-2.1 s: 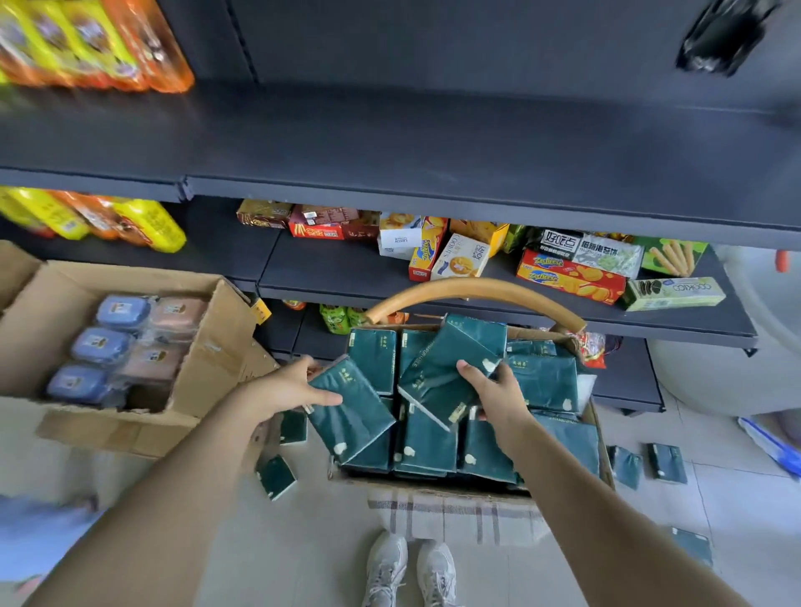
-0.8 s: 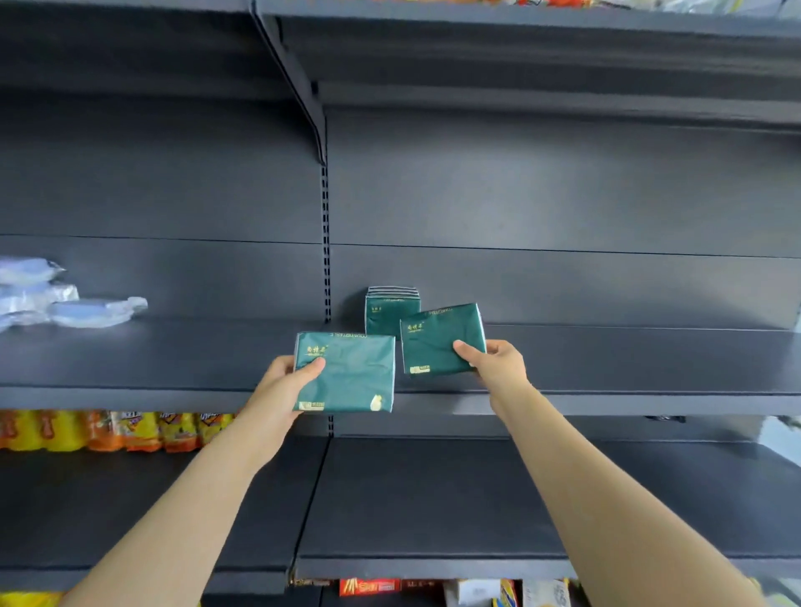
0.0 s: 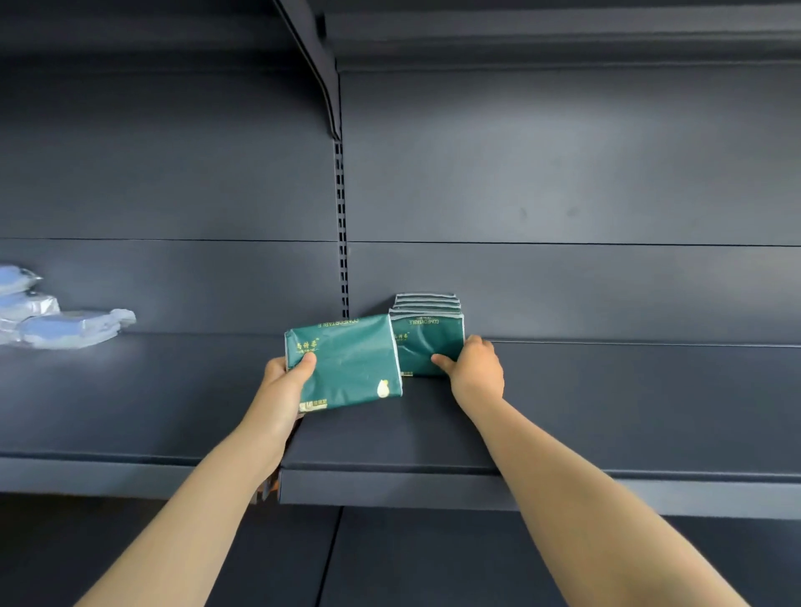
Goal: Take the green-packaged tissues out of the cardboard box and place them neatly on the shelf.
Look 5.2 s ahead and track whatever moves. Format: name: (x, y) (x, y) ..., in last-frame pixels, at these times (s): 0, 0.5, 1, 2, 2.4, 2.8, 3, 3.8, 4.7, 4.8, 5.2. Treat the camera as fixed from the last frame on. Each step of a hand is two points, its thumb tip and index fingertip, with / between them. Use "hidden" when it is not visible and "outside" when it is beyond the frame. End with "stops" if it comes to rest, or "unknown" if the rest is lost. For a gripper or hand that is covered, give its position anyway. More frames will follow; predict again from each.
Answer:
green tissue pack: (344, 363) (357, 366) (438, 364) (427, 358) stops
left hand: (309, 350)/(311, 353) (331, 351)/(326, 348) (414, 358)/(403, 347) (412, 369)/(387, 366) (398, 374)/(373, 367) (350, 381)/(326, 367) (338, 344)/(299, 320) unknown
right hand: (436, 353)/(464, 353) (443, 374)/(473, 372) (467, 412)/(496, 417) (466, 412)/(501, 422) (465, 415)/(499, 422) (513, 424)/(533, 407) (562, 375)/(575, 345) unknown

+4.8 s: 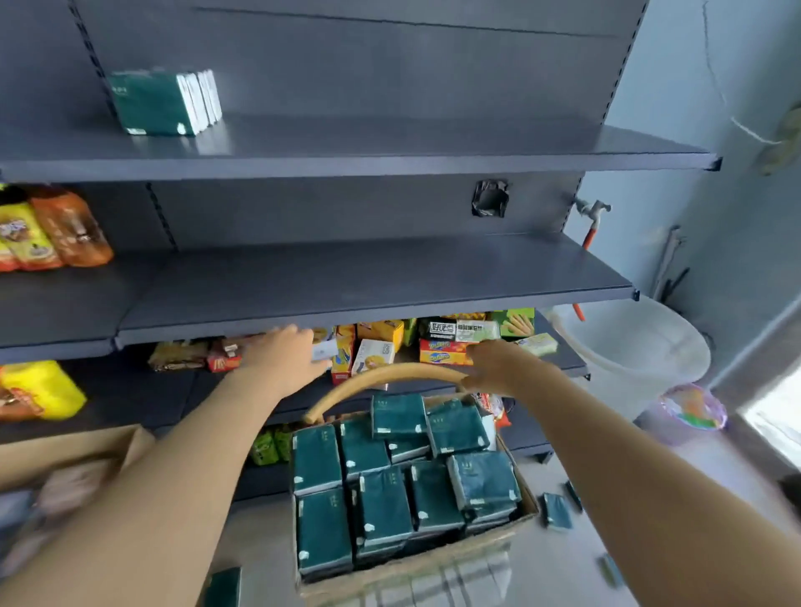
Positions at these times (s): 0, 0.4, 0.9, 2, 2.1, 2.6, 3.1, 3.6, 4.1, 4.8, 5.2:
green tissue pack: (483, 479) (483, 479) (482, 490) (428, 316) (400, 282) (202, 131) (120, 99) (143, 102) (137, 75) (137, 75) hidden
green tissue pack: (398, 414) (398, 414) (398, 414) (331, 348) (295, 320) (60, 178) outside (14, 90) (136, 102) (131, 104) (131, 105)
left hand: (331, 357)/(307, 343) (345, 433)/(326, 430) (374, 437)/(355, 442) (324, 346)/(313, 346) (288, 317)/(278, 316) (51, 168)/(43, 163) outside outside (124, 101)/(114, 93) (123, 116)/(115, 128) (100, 126)/(78, 116)
right hand: (459, 379)/(472, 364) (467, 450)/(474, 430) (478, 490)/(483, 458) (426, 314)/(434, 315) (395, 277)/(406, 279) (196, 126)/(216, 122) (116, 95)/(121, 63) (141, 95)/(156, 64) (198, 145)/(222, 149) (197, 144)/(220, 143) (215, 145)/(241, 136)

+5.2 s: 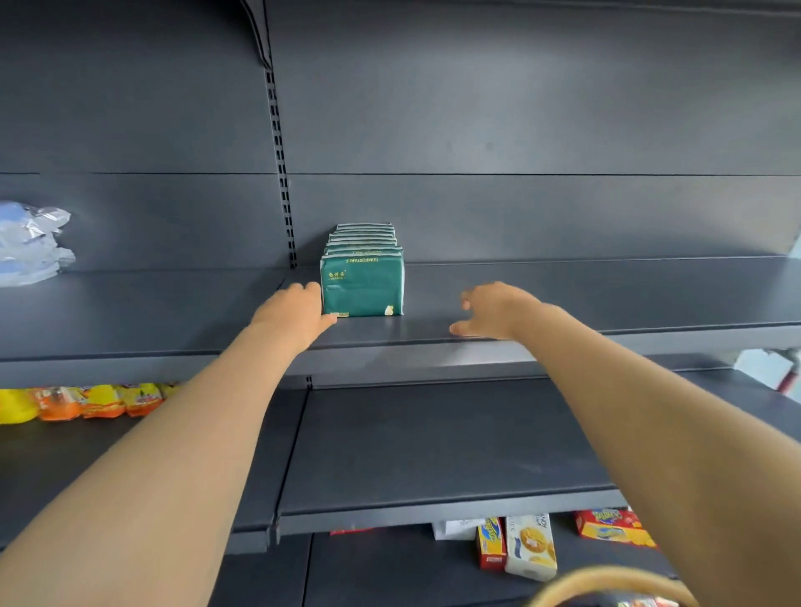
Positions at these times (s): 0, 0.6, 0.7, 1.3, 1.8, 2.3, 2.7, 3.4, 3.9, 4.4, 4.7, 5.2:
green tissue pack: outside outside outside outside outside outside outside outside outside (748, 415) (534, 306) (361, 290)
green tissue pack: outside outside outside outside outside outside outside outside outside (679, 563) (421, 399) (306, 387)
left hand: (334, 309)/(309, 297) (575, 377)/(518, 346) (637, 441)/(571, 405) outside outside outside outside outside outside (594, 490)/(576, 496) (382, 356)/(365, 353) (288, 359)/(282, 354)
right hand: (450, 326)/(465, 310) (712, 385)/(705, 344) (787, 447)/(768, 400) outside outside outside outside outside outside (760, 400)/(749, 384) (543, 298)/(550, 281) (361, 284)/(371, 252)

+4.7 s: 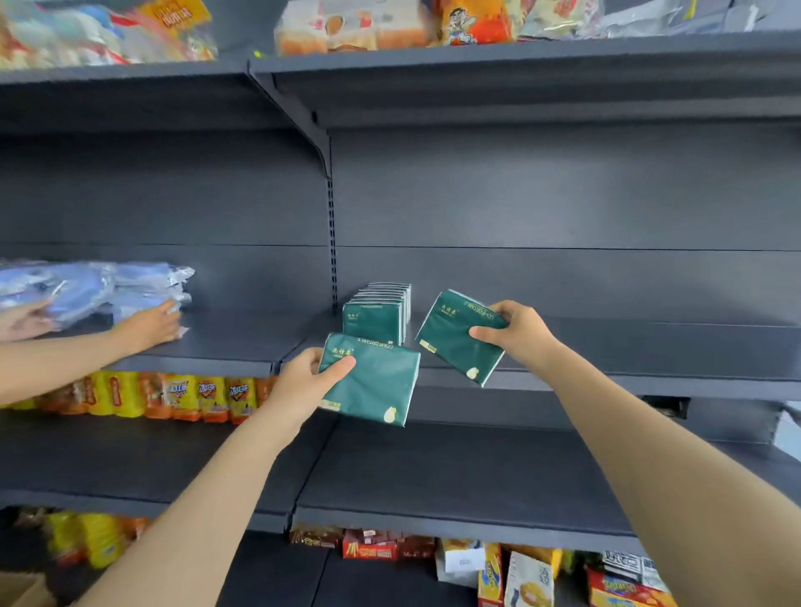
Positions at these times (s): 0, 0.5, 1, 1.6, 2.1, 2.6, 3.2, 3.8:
green tissue pack: (463, 337) (364, 326) (370, 329) stops
green tissue pack: (368, 379) (316, 381) (320, 373) (341, 368) (419, 343) (449, 301) (433, 301) (429, 300)
left hand: (352, 355)/(345, 354) (308, 364)/(305, 361) (311, 356)/(312, 353) (326, 352)/(325, 351) (397, 320)/(393, 320) (408, 318)/(392, 285) (400, 334)/(406, 290) (403, 335)/(409, 291)
right hand: (469, 332)/(481, 322) (367, 322)/(378, 301) (377, 323)/(382, 304) (396, 323)/(401, 307) (443, 327)/(447, 316) (460, 296)/(467, 281) (441, 296)/(450, 284) (432, 303)/(444, 286)

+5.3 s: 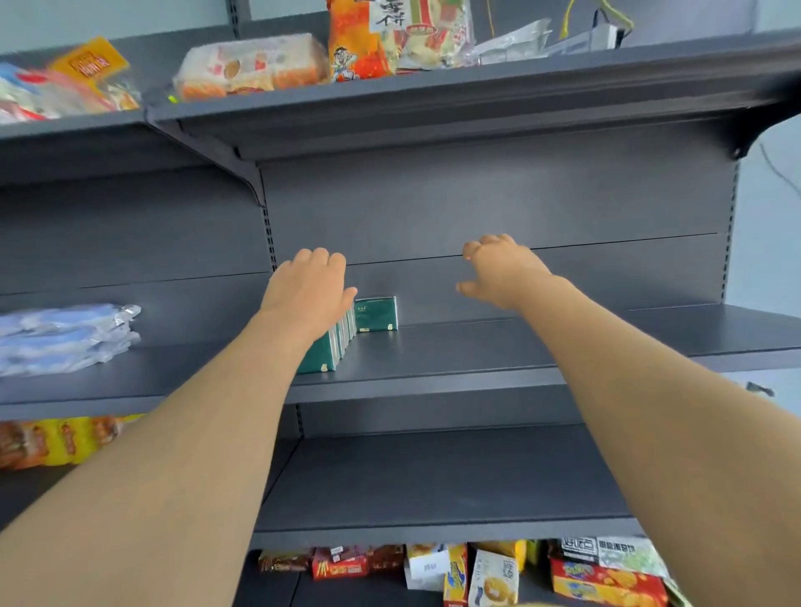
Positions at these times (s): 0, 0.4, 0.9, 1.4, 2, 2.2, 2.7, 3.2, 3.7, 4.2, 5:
green tissue pack: hidden hidden outside outside outside outside outside outside (576, 425) (406, 309) (358, 310)
green tissue pack: hidden hidden outside outside outside outside outside outside (445, 470) (318, 331) (308, 281)
left hand: (357, 280)/(335, 267) (393, 351)/(366, 328) (498, 560)/(467, 528) outside outside outside outside outside (430, 458)/(410, 449) (307, 320)/(297, 311) (300, 272)/(290, 266)
right hand: (457, 280)/(467, 252) (546, 365)/(554, 331) (670, 604)/(662, 557) outside outside outside outside outside (544, 415)/(549, 411) (413, 309)/(427, 305) (369, 318)/(370, 296)

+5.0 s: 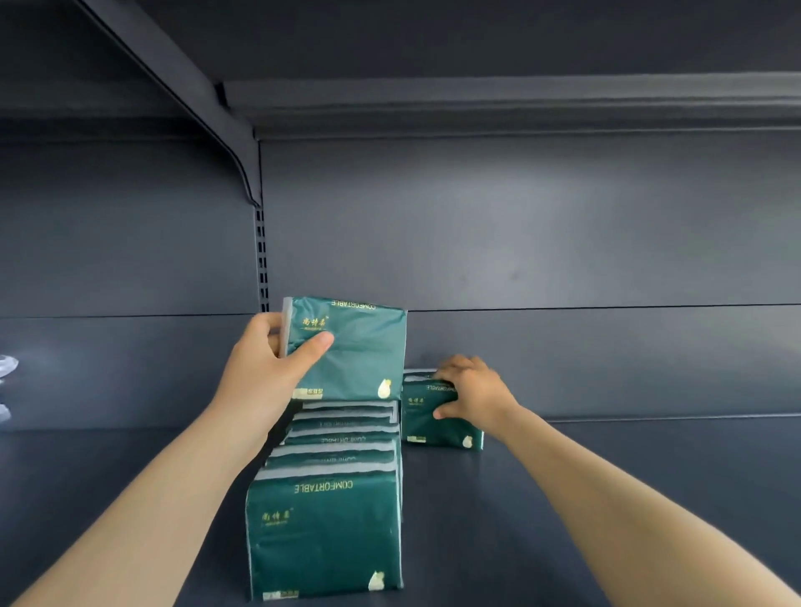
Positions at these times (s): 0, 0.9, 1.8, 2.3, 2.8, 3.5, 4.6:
green tissue pack: (345, 349) (348, 319) (462, 388) (436, 413) stops
left hand: (329, 327)/(305, 314) (328, 299)/(309, 291) (412, 537)/(369, 401) (387, 534)/(387, 420) (386, 535)/(383, 435) (439, 389)/(384, 354) unknown
right hand: (432, 411)/(430, 368) (423, 359)/(430, 341) (477, 379)/(491, 371) (444, 407)/(465, 395) (450, 425)/(474, 433) (633, 396)/(652, 382) unknown

